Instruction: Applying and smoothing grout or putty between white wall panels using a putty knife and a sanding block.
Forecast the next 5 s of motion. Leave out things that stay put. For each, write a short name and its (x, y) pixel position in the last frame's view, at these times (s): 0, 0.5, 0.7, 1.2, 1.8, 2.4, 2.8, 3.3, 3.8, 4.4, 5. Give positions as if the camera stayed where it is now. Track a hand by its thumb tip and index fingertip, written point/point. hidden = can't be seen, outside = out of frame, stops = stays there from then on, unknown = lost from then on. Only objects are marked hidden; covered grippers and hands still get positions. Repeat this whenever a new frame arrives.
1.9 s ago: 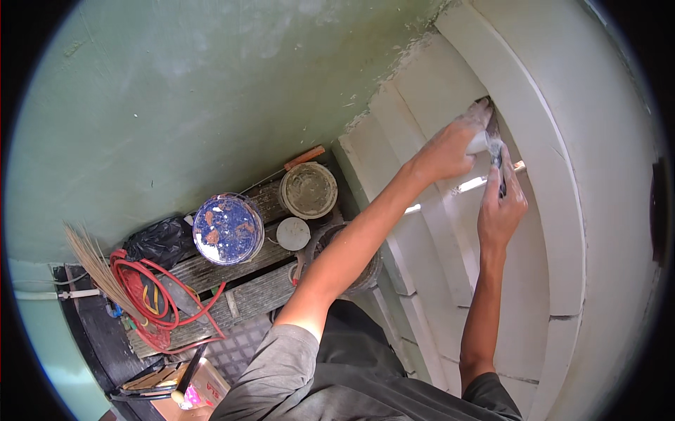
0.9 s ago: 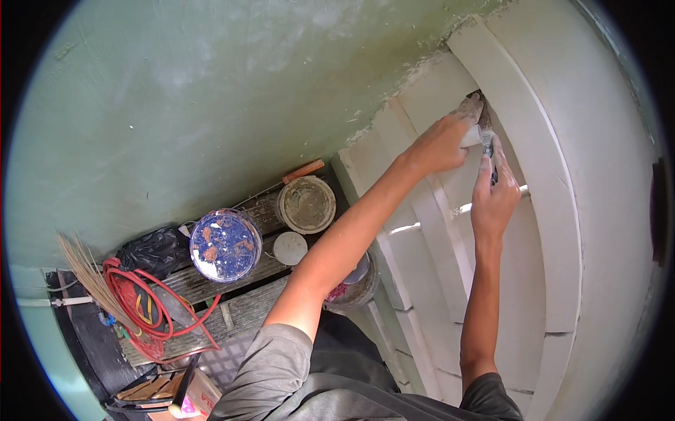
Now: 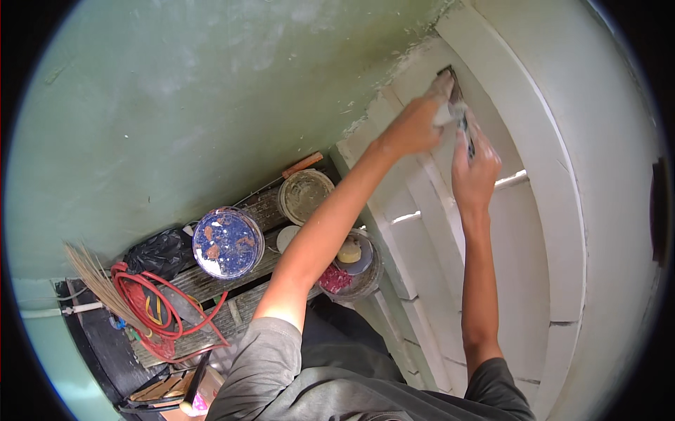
metal putty knife: (460, 109) (439, 90) (453, 116) (445, 112) (451, 113) (448, 109) (474, 141) (467, 98) (479, 149) (419, 211) (418, 317)
white sanding block: (444, 115) (426, 96) (438, 124) (431, 119) (438, 119) (433, 114) (459, 149) (458, 110) (466, 159) (379, 124) (440, 66)
left hand: (438, 123)/(448, 80) (422, 108)/(429, 68) (431, 130)/(444, 87) (424, 127)/(438, 84) (433, 126)/(442, 82) (433, 123)/(443, 84) (450, 150)/(467, 107) (448, 116)/(458, 74) (452, 160)/(474, 120) (388, 105)/(384, 97) (440, 51)/(428, 42)
right hand: (462, 133)/(468, 111) (442, 117)/(448, 97) (450, 142)/(460, 117) (445, 136)/(451, 115) (446, 135)/(457, 109) (443, 129)/(453, 105) (474, 170)/(482, 146) (472, 125)/(477, 106) (477, 174)/(484, 154) (431, 243)/(437, 220) (418, 339)/(427, 322)

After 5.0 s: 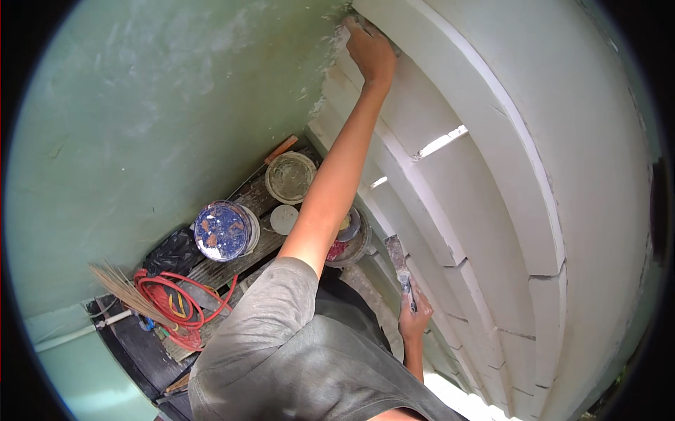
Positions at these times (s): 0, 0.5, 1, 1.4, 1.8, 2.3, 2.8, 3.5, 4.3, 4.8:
metal putty knife: (402, 274) (407, 273) (412, 276) (393, 264) (400, 267) (399, 263) (407, 265) (426, 206) (411, 183) (404, 177)
white sanding block: (378, 38) (399, 62) (408, 81) (363, 40) (372, 49) (423, 85) (368, 26) (383, 56) (416, 107) (376, 76)
left hand: (373, 24)/(362, 19) (389, 51)/(378, 45) (375, 45)/(370, 46) (354, 37)/(350, 41) (355, 42)/(352, 41) (392, 50)/(384, 51) (367, 25)/(354, 25) (376, 47)/(368, 47) (387, 79)/(378, 76) (364, 70)/(351, 69)
right hand: (405, 295)/(411, 278) (407, 292)/(414, 277) (414, 294)/(421, 281) (402, 281)/(405, 269) (404, 284)/(407, 272) (405, 281)/(408, 267) (414, 283)/(416, 269) (438, 229)/(440, 208) (418, 200)/(415, 176) (416, 199)/(413, 177)

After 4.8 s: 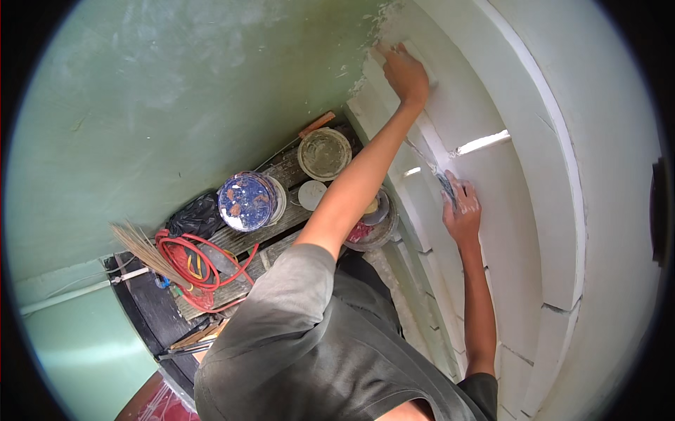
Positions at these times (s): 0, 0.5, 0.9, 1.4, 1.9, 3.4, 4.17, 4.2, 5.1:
metal putty knife: (438, 173) (440, 177) (440, 173) (443, 175) (406, 244) (357, 195) (304, 85) (320, 88) (368, 66)
white sanding block: (420, 63) (460, 86) (464, 85) (404, 153) (385, 274) (463, 209) (454, 187) (443, 168) (438, 173)
left hand: (408, 55)/(395, 53) (435, 50)/(427, 48) (440, 48)/(430, 47) (391, 125)/(393, 122) (397, 261)/(400, 264) (366, 218)/(370, 208) (308, 112)/(326, 95) (323, 113)/(342, 97) (363, 86)/(385, 75)
right hand: (447, 197)/(447, 174) (447, 197)/(448, 173) (446, 195)/(449, 173) (440, 209)/(450, 192) (399, 272)/(405, 258) (456, 223)/(463, 212) (448, 202)/(454, 186) (443, 189)/(450, 173) (438, 178)/(441, 160)

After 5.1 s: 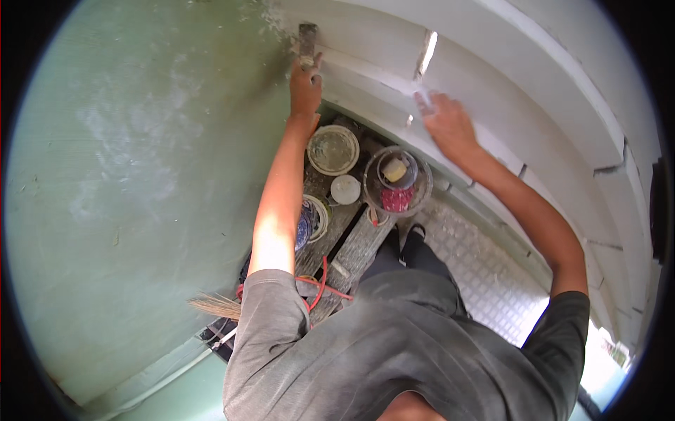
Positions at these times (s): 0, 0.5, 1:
metal putty knife: (307, 59) (304, 59) (391, 101)
white sanding block: (423, 104) (472, 124) (485, 134)
left hand: (316, 77)/(325, 55) (316, 77)/(323, 55) (396, 123)/(411, 100)
right hand: (426, 110)/(417, 92) (473, 139)/(456, 110) (489, 155)/(478, 127)

